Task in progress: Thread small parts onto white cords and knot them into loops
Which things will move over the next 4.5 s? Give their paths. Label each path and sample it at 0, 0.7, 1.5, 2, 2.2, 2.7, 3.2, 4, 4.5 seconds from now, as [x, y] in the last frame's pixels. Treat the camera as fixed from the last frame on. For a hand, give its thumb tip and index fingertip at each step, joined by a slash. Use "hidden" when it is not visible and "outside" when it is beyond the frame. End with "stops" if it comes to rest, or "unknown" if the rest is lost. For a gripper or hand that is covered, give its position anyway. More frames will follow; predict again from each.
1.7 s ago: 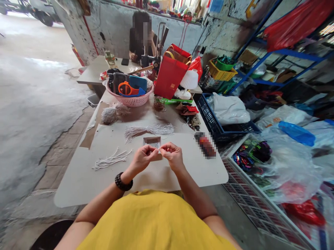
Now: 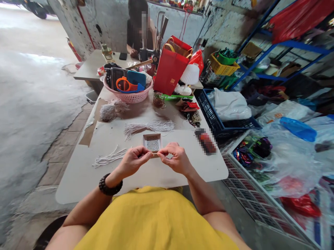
white cord: [155, 154] [154, 153] [154, 155] [154, 155] [154, 156] [152, 157] [152, 167] [154, 155] [152, 155]
left hand: [154, 153]/[149, 158] [153, 154]/[153, 154] [154, 155]/[153, 159] [153, 155]/[150, 161] [153, 156]/[148, 162] [148, 153]/[146, 162] [143, 152]/[141, 161] [151, 158]/[151, 156] [152, 159]/[147, 159]
right hand: [158, 153]/[158, 156] [157, 155]/[157, 156] [156, 157]/[155, 156] [155, 157]/[155, 157] [156, 157]/[155, 157] [156, 159]/[155, 160] [158, 165]/[159, 170] [156, 156]/[156, 157] [157, 157]/[156, 158]

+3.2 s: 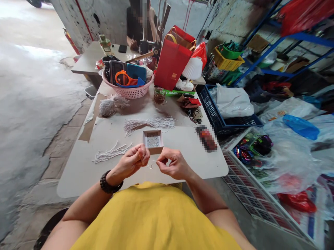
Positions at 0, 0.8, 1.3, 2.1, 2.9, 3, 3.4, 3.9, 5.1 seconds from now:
white cord: [152, 164] [155, 151] [152, 151] [151, 154] [151, 160] [149, 157] [157, 155] stops
left hand: [143, 149]/[141, 158] [151, 155]/[151, 153] [153, 156]/[147, 156] [149, 155]/[148, 160] [145, 152]/[144, 152] [147, 156]/[147, 140] [154, 155]/[157, 157] [155, 155]/[155, 159] [153, 156]/[155, 155]
right hand: [158, 161]/[160, 166] [157, 153]/[156, 153] [157, 154]/[156, 155] [158, 155]/[157, 158] [156, 162]/[154, 164] [155, 161]/[152, 160] [160, 157]/[155, 151] [160, 155]/[157, 158] [157, 157]/[155, 158]

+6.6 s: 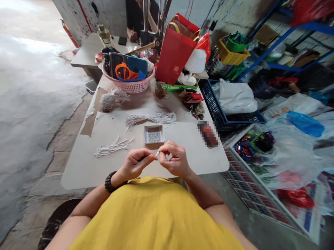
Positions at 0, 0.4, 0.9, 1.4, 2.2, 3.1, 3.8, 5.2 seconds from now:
white cord: [158, 153] [155, 154] [156, 156] [148, 145] hidden hidden hidden hidden
white cord: hidden hidden hidden hidden hidden hidden [154, 118] [167, 129]
left hand: [155, 157]/[156, 161] [155, 154]/[154, 159] [154, 155]/[154, 161] [144, 144]/[145, 149] [145, 136]/[145, 137] [151, 129]/[152, 130] [152, 131]/[153, 129] [156, 136]/[153, 131]
right hand: [162, 153]/[159, 157] [155, 159]/[153, 153] [159, 158]/[158, 160] [172, 136]/[170, 133] [156, 118]/[156, 119] [157, 114]/[157, 114] [154, 117]/[153, 118] [170, 130]/[171, 133]

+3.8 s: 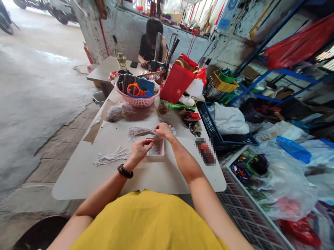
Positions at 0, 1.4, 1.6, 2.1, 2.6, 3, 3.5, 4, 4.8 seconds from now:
white cord: [156, 131] [166, 143] [160, 145] [169, 152] [168, 154] [168, 153] [161, 153] [167, 162] [161, 152]
left hand: [153, 143]/[153, 142] [157, 148]/[154, 143] [156, 149]/[153, 143] [155, 148]/[151, 142] [156, 150]/[152, 141] [155, 146]/[150, 143] [147, 139]/[146, 144] [160, 148]/[160, 150] [158, 151]/[159, 152]
right hand: [155, 130]/[154, 131] [170, 144]/[170, 147] [164, 148]/[166, 150] [164, 151]/[165, 148] [158, 151]/[158, 146] [161, 146]/[160, 147] [161, 153]/[159, 153] [179, 148]/[178, 153] [161, 153]/[158, 155]

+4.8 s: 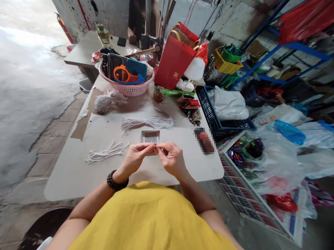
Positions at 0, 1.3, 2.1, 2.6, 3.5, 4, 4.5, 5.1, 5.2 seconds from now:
left hand: [154, 146]/[156, 146] [156, 150]/[157, 151] [158, 150]/[157, 153] [154, 153]/[155, 156] [156, 153]/[152, 158] [156, 150]/[155, 154] [155, 145]/[154, 149] stops
right hand: [157, 149]/[154, 150] [159, 148]/[156, 146] [159, 147]/[157, 150] [155, 153]/[153, 151] [156, 156]/[149, 154] [158, 155]/[151, 154] [157, 150]/[156, 149] [159, 147]/[158, 148] [159, 147]/[157, 147]

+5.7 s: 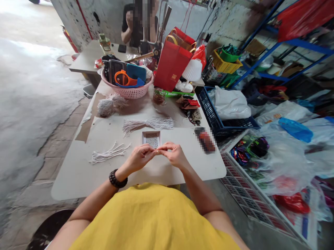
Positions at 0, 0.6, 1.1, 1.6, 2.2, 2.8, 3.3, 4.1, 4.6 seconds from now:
white cord: [157, 150] [157, 149] [156, 149] [157, 147] [160, 150] [157, 157] [153, 163] hidden hidden
left hand: [157, 152]/[156, 155] [157, 149]/[157, 151] [154, 150]/[156, 152] [157, 148]/[158, 151] [159, 151]/[155, 154] [155, 156]/[151, 161] [148, 162]/[146, 168] [147, 140]/[146, 141] [151, 140]/[149, 142]
right hand: [156, 150]/[155, 150] [157, 150]/[155, 149] [157, 150]/[155, 151] [159, 149]/[158, 149] [161, 151]/[162, 151] [156, 158]/[155, 158] [156, 163]/[156, 165] [154, 120]/[154, 123] [178, 144]/[177, 146]

